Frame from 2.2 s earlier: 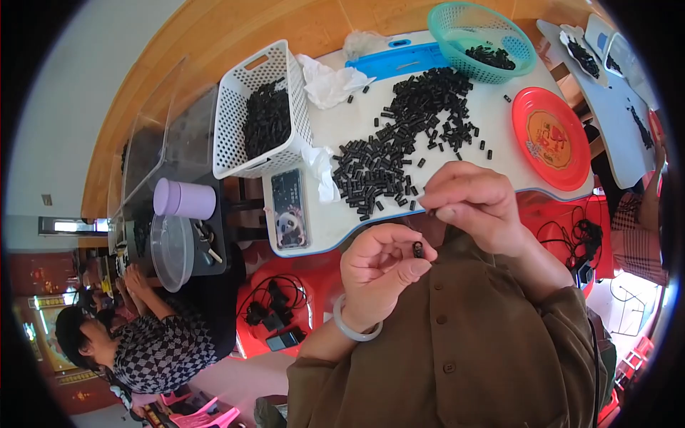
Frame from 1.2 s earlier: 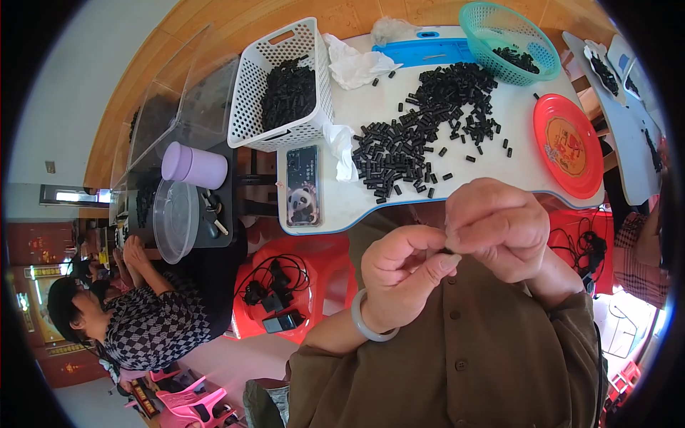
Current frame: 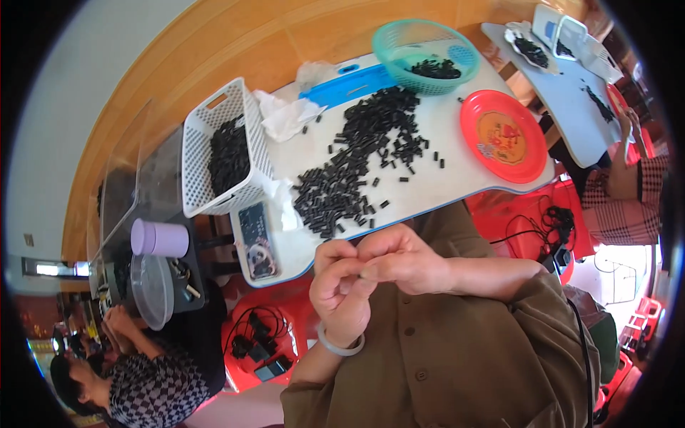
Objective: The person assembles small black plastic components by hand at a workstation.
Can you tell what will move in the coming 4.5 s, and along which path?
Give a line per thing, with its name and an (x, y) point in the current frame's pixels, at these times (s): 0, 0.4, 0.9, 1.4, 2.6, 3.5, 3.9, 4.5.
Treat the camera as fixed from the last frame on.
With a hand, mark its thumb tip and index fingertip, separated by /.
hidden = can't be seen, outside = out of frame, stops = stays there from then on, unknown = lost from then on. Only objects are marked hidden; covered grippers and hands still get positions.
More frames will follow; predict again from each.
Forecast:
small black plastic tube: hidden hidden hidden hidden (377, 225) (400, 279) (400, 261) (411, 239)
left hand: (374, 278)/(365, 268) (376, 273)/(368, 264) (329, 240)/(321, 228) (296, 188)/(272, 170) (374, 234)/(370, 227) (405, 296)/(403, 270) (407, 273)/(407, 259) (404, 249)/(406, 222)
right hand: (364, 272)/(367, 283) (369, 271)/(374, 280) (384, 233)/(392, 242) (440, 173)/(446, 163) (495, 155)/(496, 151) (502, 155)/(504, 151) (500, 152)/(499, 147) (494, 183)/(497, 155)

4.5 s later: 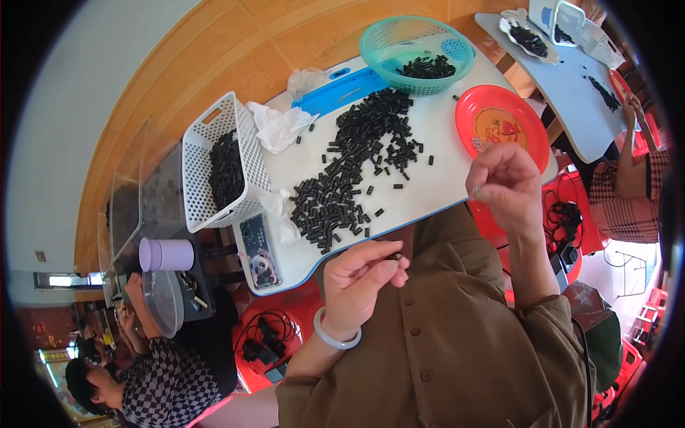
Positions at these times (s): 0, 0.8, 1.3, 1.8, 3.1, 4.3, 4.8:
small black plastic tube: (394, 257) (395, 278) (381, 268) (382, 252) (363, 260) (373, 290) (366, 296)
tiny metal spring: (476, 192) (398, 274) hidden hidden hidden hidden hidden
left hand: (387, 267)/(389, 240) (389, 289)/(395, 268) (382, 276)/(384, 261) (379, 264)/(383, 245) (367, 264)/(363, 257) (373, 299)/(371, 288) (373, 304)/(372, 289)
right hand: (481, 195)/(484, 166) (422, 271)/(405, 278) (401, 280)/(386, 270) (406, 234)/(393, 225) (389, 176)/(389, 173) (379, 285)/(365, 276) (375, 291)/(369, 292)

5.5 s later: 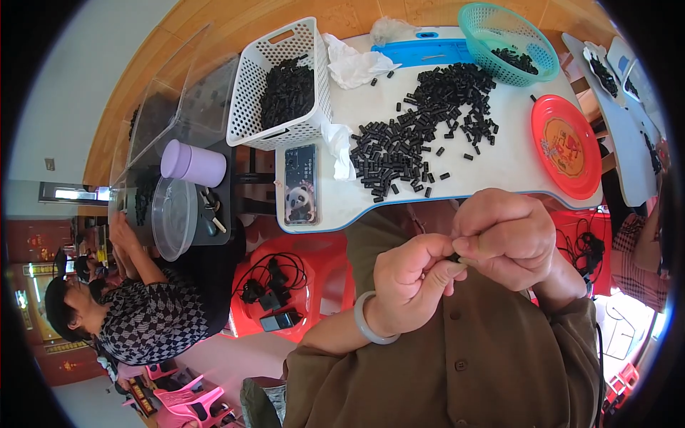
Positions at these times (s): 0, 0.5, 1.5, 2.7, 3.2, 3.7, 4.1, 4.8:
small black plastic tube: (453, 258) (451, 249) (435, 232) hidden hidden hidden hidden hidden
small black plastic tube: hidden hidden hidden hidden hidden (456, 149) (455, 188) (500, 248)
left hand: (456, 262)/(457, 253) (451, 259)/(453, 240) (438, 237)/(438, 226) (460, 180)/(460, 166) (456, 174)/(456, 168) (452, 161)/(450, 163) (453, 189)/(456, 181) (500, 263)/(497, 248)
right hand: (467, 252)/(469, 258) (474, 262)/(460, 252) (444, 225)/(444, 241) (556, 169)/(558, 163) (559, 176)/(556, 170) (561, 171)/(558, 165) (563, 167)/(559, 162) (514, 239)/(521, 231)

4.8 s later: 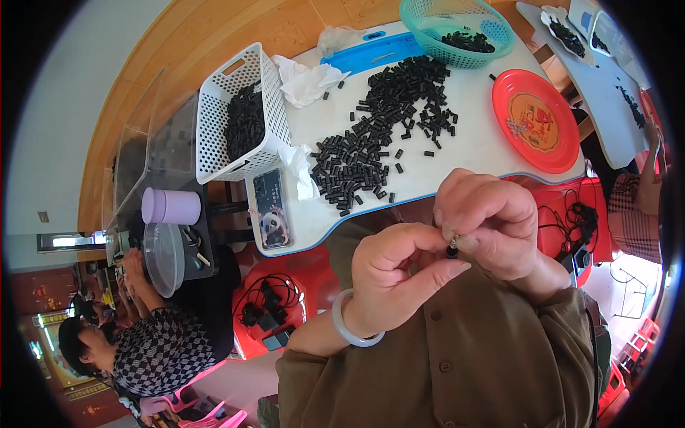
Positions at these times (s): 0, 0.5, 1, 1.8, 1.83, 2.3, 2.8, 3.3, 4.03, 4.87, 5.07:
small black plastic tube: (452, 251) (445, 246) (439, 244) (399, 224) (400, 224) (404, 224) (405, 225) (408, 246) (412, 253) (404, 249) (401, 250)
small black plastic insert: hidden hidden hidden hidden hidden hidden (421, 202) (426, 212) (417, 229) (415, 235) (414, 237)
left hand: (455, 266)/(447, 252) (449, 256)/(440, 248) (444, 253)/(439, 238) (404, 233)/(399, 225) (404, 233)/(400, 225) (408, 231)/(404, 225) (411, 234)/(403, 222) (416, 256)/(410, 244) (415, 267)/(409, 247) (411, 249)/(402, 241) (412, 257)/(403, 246)
right hand: (460, 242)/(461, 235) (454, 245)/(451, 246) (452, 244)/(443, 242) (436, 134)/(432, 130) (435, 135)/(432, 132) (432, 138)/(426, 136) (428, 200)/(418, 192) (438, 197)/(424, 198) (434, 236)/(421, 223) (412, 247)/(404, 233) (409, 258)/(400, 241)

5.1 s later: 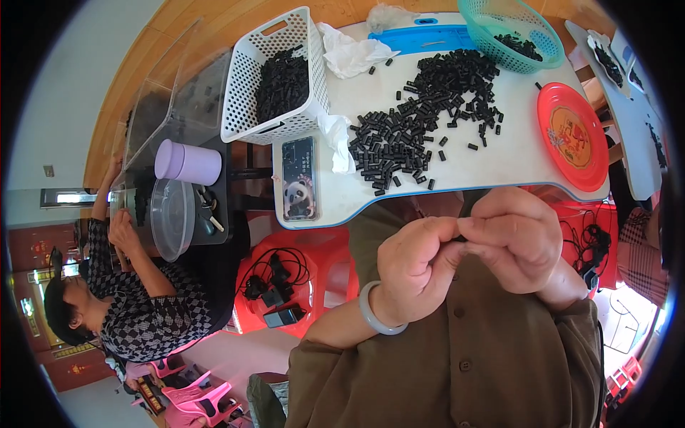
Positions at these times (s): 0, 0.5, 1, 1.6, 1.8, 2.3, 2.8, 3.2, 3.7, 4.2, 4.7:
small black plastic tube: (458, 239) (464, 235) (413, 189) (360, 146) hidden hidden hidden hidden hidden hidden hidden
tiny metal spring: hidden hidden hidden hidden hidden hidden hidden hidden (525, 164) (507, 172) (503, 174)
left hand: (463, 248)/(459, 235) (467, 247)/(459, 231) (455, 234)/(453, 228) (365, 152)/(367, 141) (295, 90)/(285, 80) (452, 170)/(449, 160) (478, 148)/(482, 141) (471, 151)/(473, 147) (451, 137)/(452, 131) (449, 139)/(454, 139) (469, 149)/(458, 147)
right hand: (468, 249)/(466, 229) (493, 221)/(468, 238) (448, 228)/(447, 235) (519, 148)/(520, 149) (566, 143)/(569, 137) (560, 154)/(560, 146) (565, 153)/(567, 141) (563, 154)/(568, 141) (533, 169)/(532, 154) (513, 177)/(511, 164) (509, 180)/(508, 167)

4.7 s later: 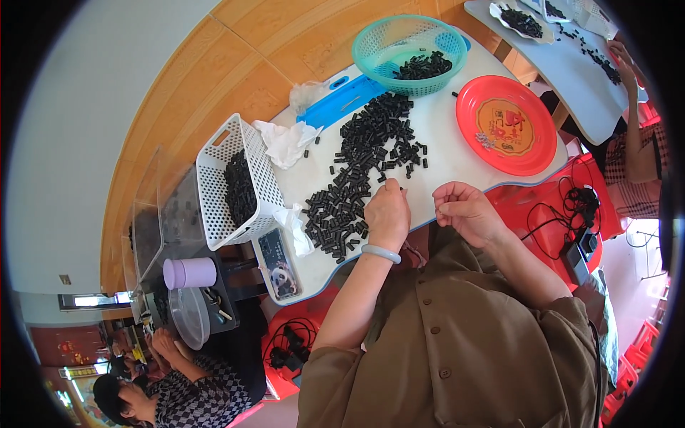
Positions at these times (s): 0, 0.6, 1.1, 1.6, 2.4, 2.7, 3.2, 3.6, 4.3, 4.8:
small black plastic tube: (404, 190) (435, 272) (411, 270) (389, 267) (408, 272) (403, 272) (402, 276) (405, 289) (383, 252) (379, 249)
tiny metal spring: (436, 207) (443, 263) (421, 260) (404, 257) hidden hidden hidden hidden hidden hidden
left hand: (405, 193)/(395, 195) (426, 284)/(432, 264) (413, 285)/(416, 280) (402, 267)/(395, 253) (424, 271)/(409, 264) (423, 273)/(407, 268) (418, 275)/(403, 268) (424, 286)/(407, 278) (403, 246)/(393, 242) (397, 246)/(386, 244)
right hand: (443, 209)/(438, 197) (452, 262)/(458, 250) (433, 280)/(413, 280) (414, 262)/(405, 252) (419, 271)/(415, 263) (421, 276)/(412, 272) (414, 268)/(405, 264) (438, 292)/(417, 279) (389, 248)/(379, 236) (405, 233)/(394, 225)

